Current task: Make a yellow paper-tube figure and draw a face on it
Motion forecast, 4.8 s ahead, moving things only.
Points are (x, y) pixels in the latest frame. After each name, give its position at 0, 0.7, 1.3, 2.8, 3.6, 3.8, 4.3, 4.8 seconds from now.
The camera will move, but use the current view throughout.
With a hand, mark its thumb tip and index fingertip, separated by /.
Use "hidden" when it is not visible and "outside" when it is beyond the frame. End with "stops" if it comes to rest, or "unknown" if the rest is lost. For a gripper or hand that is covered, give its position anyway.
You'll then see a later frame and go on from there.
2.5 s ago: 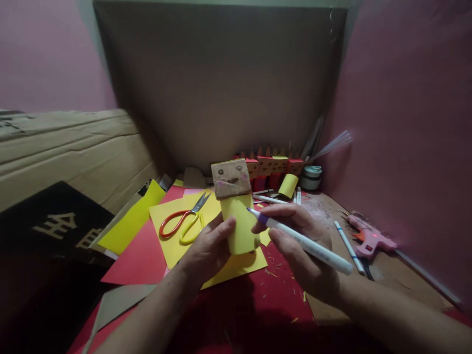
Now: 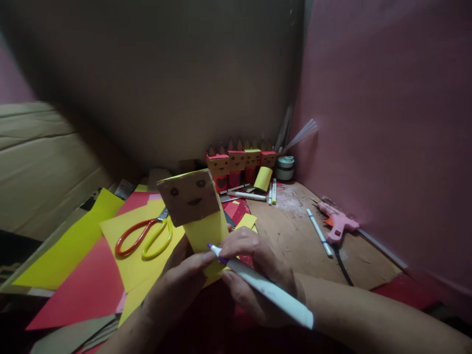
yellow paper-tube figure with cardboard face: (202, 226) (212, 226) (214, 226) stops
white marker with purple tip: (261, 285) (270, 278) (274, 271) (275, 268) (276, 268) (276, 266) (275, 264) (271, 266)
left hand: (218, 247)/(220, 223) (227, 257)/(227, 231) (229, 258)/(229, 237) (227, 258)/(227, 233) stops
right hand: (226, 277)/(217, 266) (230, 262)/(227, 251) (233, 252)/(234, 247) (234, 251)/(234, 242) (234, 249)/(236, 243) (236, 249)/(237, 243) (235, 245)/(237, 239) (232, 248)/(233, 238)

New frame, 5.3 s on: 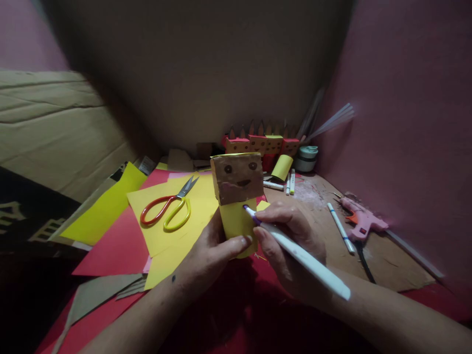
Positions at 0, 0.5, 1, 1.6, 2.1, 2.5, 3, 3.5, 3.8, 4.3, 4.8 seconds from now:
white marker with purple tip: (297, 251) (297, 252) (302, 254) (301, 253) (300, 254) (299, 256) (298, 259) (301, 262) (303, 261) (307, 257) (307, 254)
right hand: (256, 232)/(258, 222) (256, 236)/(255, 227) (258, 233)/(257, 229) (259, 234)/(259, 228) (258, 235)/(259, 229) (257, 237)/(256, 231) (254, 240)/(252, 239) (254, 242)/(253, 247) (254, 242)/(253, 247) (259, 237)/(259, 240) (259, 233)/(260, 231)

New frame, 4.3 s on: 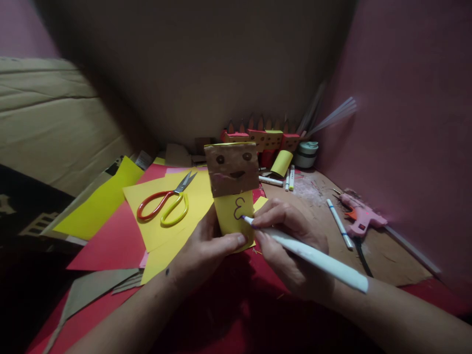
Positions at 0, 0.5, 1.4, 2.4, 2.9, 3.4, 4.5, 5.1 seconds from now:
white marker with purple tip: (305, 252) (306, 249) (306, 249) (305, 244) (302, 248) (304, 245) (301, 239) (297, 244)
left hand: (249, 237)/(247, 210) (250, 233)/(250, 212) (252, 234)/(251, 209) (251, 232)/(250, 221) (250, 233)/(248, 211) (251, 233)/(250, 216) (251, 234)/(252, 211) (251, 235)/(248, 213)
right hand: (257, 232)/(257, 235) (257, 228)/(258, 225) (260, 231)/(261, 231) (260, 224)/(263, 219) (257, 228)/(257, 223) (259, 225)/(262, 221) (257, 218)/(261, 213) (254, 225)/(258, 218)

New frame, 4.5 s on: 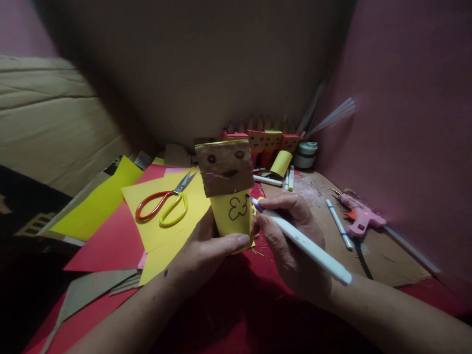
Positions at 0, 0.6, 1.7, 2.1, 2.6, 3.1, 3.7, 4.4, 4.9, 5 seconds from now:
right hand: (256, 218)/(261, 212) (254, 225)/(257, 218) (262, 220)/(266, 218) (259, 217)/(264, 214) (261, 217)/(265, 216) (261, 219)/(266, 220) (260, 224)/(262, 222) (261, 219)/(266, 219) stops

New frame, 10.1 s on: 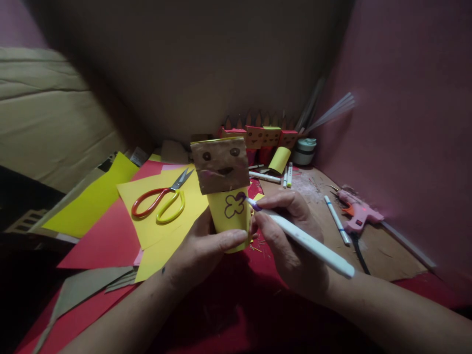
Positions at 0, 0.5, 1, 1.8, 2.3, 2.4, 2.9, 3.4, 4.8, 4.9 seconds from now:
white marker with purple tip: (300, 236) (299, 237) (296, 240) (296, 242) (296, 243) (296, 243) (293, 244) (292, 244) (289, 248) (290, 248)
right hand: (255, 216)/(260, 211) (256, 218)/(260, 212) (253, 223)/(257, 219) (251, 224)/(256, 217) (251, 225)/(255, 220) (251, 226)/(255, 222) (250, 229)/(252, 222) (249, 227)/(251, 221) (249, 233)/(249, 226) (248, 232)/(248, 226)

